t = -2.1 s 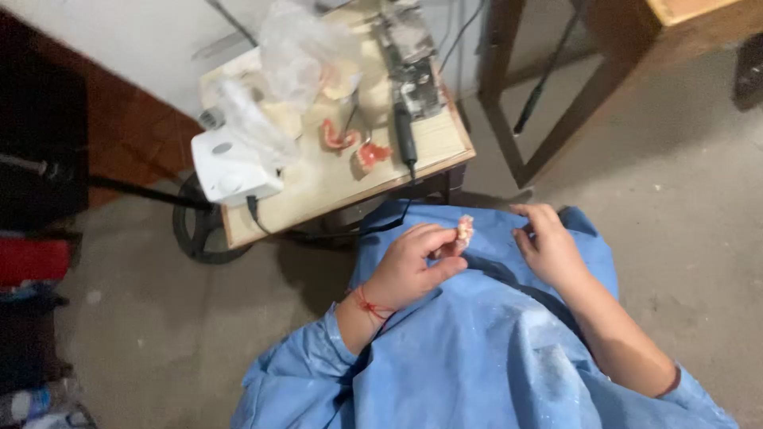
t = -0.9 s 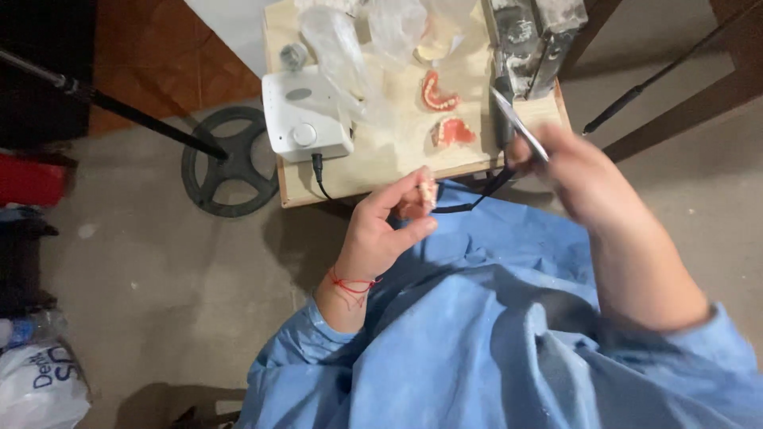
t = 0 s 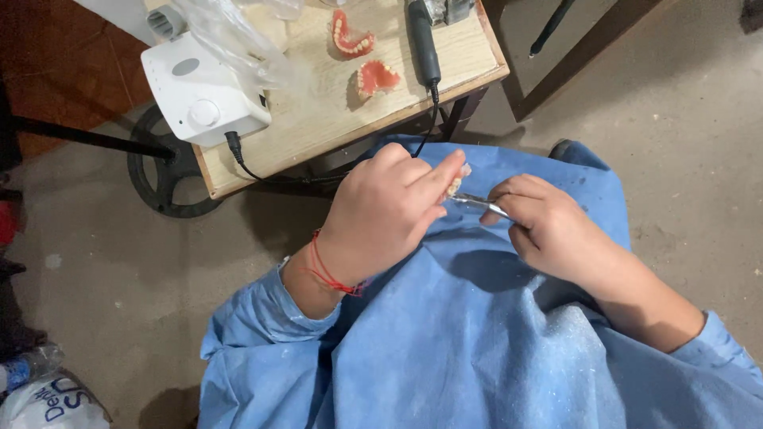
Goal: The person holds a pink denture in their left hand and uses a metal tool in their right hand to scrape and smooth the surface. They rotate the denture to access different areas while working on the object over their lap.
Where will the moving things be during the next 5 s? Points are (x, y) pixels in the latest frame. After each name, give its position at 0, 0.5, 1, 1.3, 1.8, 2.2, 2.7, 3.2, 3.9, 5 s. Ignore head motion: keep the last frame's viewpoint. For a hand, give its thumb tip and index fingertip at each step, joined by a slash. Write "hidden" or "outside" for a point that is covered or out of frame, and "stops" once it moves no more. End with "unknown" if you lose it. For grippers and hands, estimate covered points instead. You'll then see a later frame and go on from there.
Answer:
pink U-shaped partial denture: (457, 181) (440, 165) (453, 181) (460, 171) (442, 182) (447, 195) (436, 180) (436, 193) (444, 201) (447, 214)
metal pliers: (486, 205) (489, 182) (517, 160) (503, 174) (505, 197) (487, 220) (483, 214) (476, 226) (473, 231) (474, 241)
left hand: (438, 213)/(464, 154) (438, 171)/(442, 154) (453, 179)/(457, 170) (454, 171)/(460, 168) (443, 175)/(441, 172) (451, 196)/(454, 189) (446, 185)/(441, 175) (442, 197)/(438, 188) (449, 207)/(446, 200) (449, 226)/(446, 217)
right hand: (515, 219)/(491, 220) (504, 210)/(481, 191) (487, 193)/(481, 183) (475, 186)/(485, 189) (508, 226)/(478, 223) (493, 247)/(460, 245) (501, 240)/(477, 246) (487, 254)/(455, 254) (483, 260)/(463, 268) (480, 265)/(462, 277)

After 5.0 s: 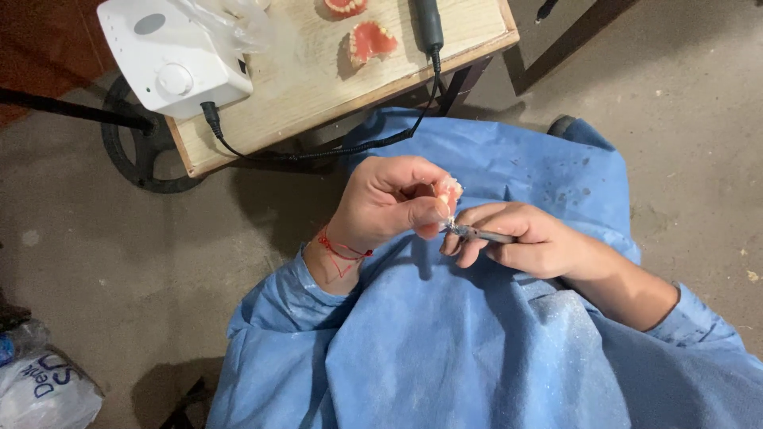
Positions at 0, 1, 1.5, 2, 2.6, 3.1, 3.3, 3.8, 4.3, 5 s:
pink U-shaped partial denture: (448, 199) (455, 238) (430, 138) (426, 147) (431, 146) (416, 146) (416, 147) (310, 92) (315, 75) (315, 75)
metal pliers: (482, 235) (485, 253) (509, 158) (474, 197) (493, 176) hidden hidden hidden hidden hidden
black corded rotary handpiece: (428, 20) (428, 20) (428, 20) (428, 20) (428, 20) (428, 20) (428, 20) (428, 20) (462, 37) (519, 135)
left hand: (450, 212)/(447, 202) (445, 256)/(448, 242) (437, 146)/(418, 118) (426, 143)/(421, 114) (436, 152)/(420, 118) (418, 151)/(406, 124) (423, 145)/(408, 137) (322, 100)/(308, 88) (279, 81)/(265, 77) (288, 89)/(253, 60)
right hand: (481, 253)/(461, 266) (481, 272)/(485, 289) (502, 199)/(479, 163) (484, 221)/(448, 196) (490, 204)/(464, 182) outside unknown

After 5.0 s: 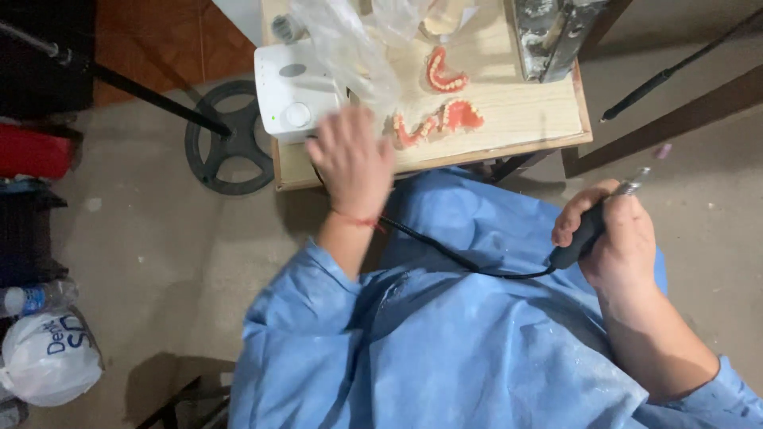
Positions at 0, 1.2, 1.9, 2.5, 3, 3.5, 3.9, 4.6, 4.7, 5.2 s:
pink U-shaped partial denture: (412, 133) (554, 277) (548, 277) (546, 274) (544, 270) (541, 267) stops
black corded rotary handpiece: (591, 224) (586, 255) (582, 253) (577, 252) (571, 251) (568, 253) (565, 252) (559, 254) (558, 254) (568, 245)
left hand: (386, 138)/(366, 111) (580, 309)/(579, 227) (580, 307)/(576, 227) (582, 304)/(572, 223) (581, 299)/(570, 221) (574, 295)/(565, 221) stops
right hand: (618, 190)/(583, 216) (567, 247)/(595, 268) (564, 248)/(590, 272) (556, 247)/(581, 269) (556, 248)/(575, 263) (554, 253)/(575, 267) (555, 260)/(575, 268) (544, 252)/(571, 265) (543, 248)/(571, 265) (561, 251)/(577, 260)

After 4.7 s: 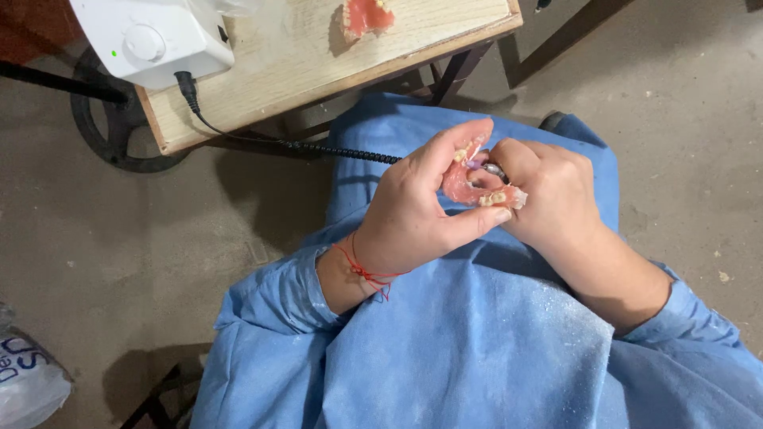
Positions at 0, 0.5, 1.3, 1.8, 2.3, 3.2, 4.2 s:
black corded rotary handpiece: (494, 169) (503, 157) (502, 165) (497, 168) (491, 173) (489, 179) (503, 166)
right hand: (475, 165)/(507, 179) (496, 165)/(513, 171) (487, 172)/(506, 168) (489, 178)/(505, 173) (487, 181)/(504, 180) (485, 179)/(501, 182) (499, 175)/(509, 166)

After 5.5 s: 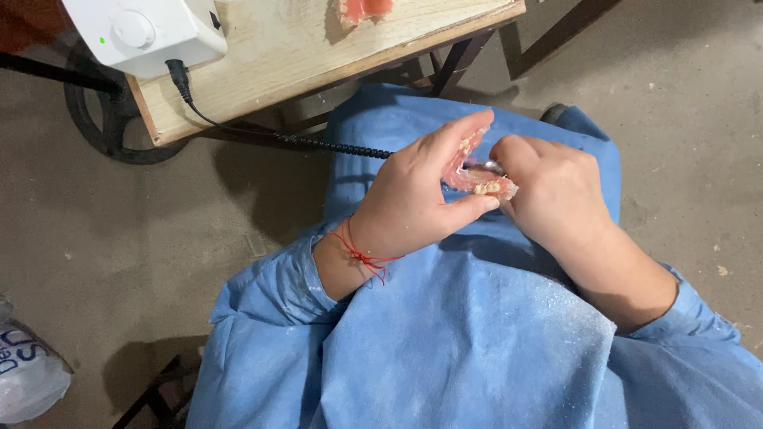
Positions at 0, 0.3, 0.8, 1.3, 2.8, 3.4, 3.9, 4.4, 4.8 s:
left hand: (499, 200)/(488, 121) (501, 195)/(490, 120) (510, 205)/(499, 119) (505, 209)/(505, 126) (515, 210)/(503, 123) (517, 212)/(505, 124) (513, 213)/(500, 125) (502, 214)/(498, 129) (507, 210)/(500, 124)
right hand: (483, 176)/(504, 166) (489, 170)/(505, 168) (485, 178)/(495, 173) (484, 179)/(513, 188) (488, 183)/(497, 184) (492, 181)/(495, 185) (484, 181)/(493, 182) (477, 181)/(513, 178) (492, 172)/(510, 175)

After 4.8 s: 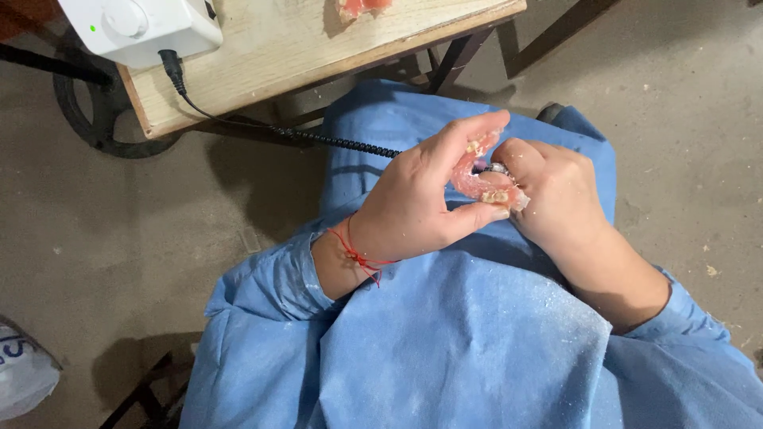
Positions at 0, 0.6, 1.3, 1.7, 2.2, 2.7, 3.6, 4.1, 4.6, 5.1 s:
pink U-shaped partial denture: (469, 182) (464, 189) (473, 186) (468, 182) (461, 178) (471, 206) (459, 209) (456, 211) (455, 206) (461, 200)
black corded rotary handpiece: (496, 168) (489, 178) (495, 168) (487, 169) (495, 166) (490, 192) (478, 198) (476, 205) (476, 194) (515, 198)
left hand: (507, 208)/(502, 122) (504, 217)/(501, 127) (517, 215)/(506, 124) (512, 211)/(502, 120) (503, 210)/(491, 116) (495, 230)/(522, 160) (477, 237)/(507, 167) (475, 239)/(507, 171) (473, 233)/(500, 164) (485, 226)/(506, 157)
right hand: (490, 170)/(508, 174) (493, 173)/(508, 183) (490, 173)/(501, 185) (486, 176)/(488, 182) (494, 164)/(494, 170) (502, 207)/(470, 205) (483, 215)/(471, 221) (483, 220)/(468, 216) (477, 208)/(479, 233) (507, 221)/(485, 210)

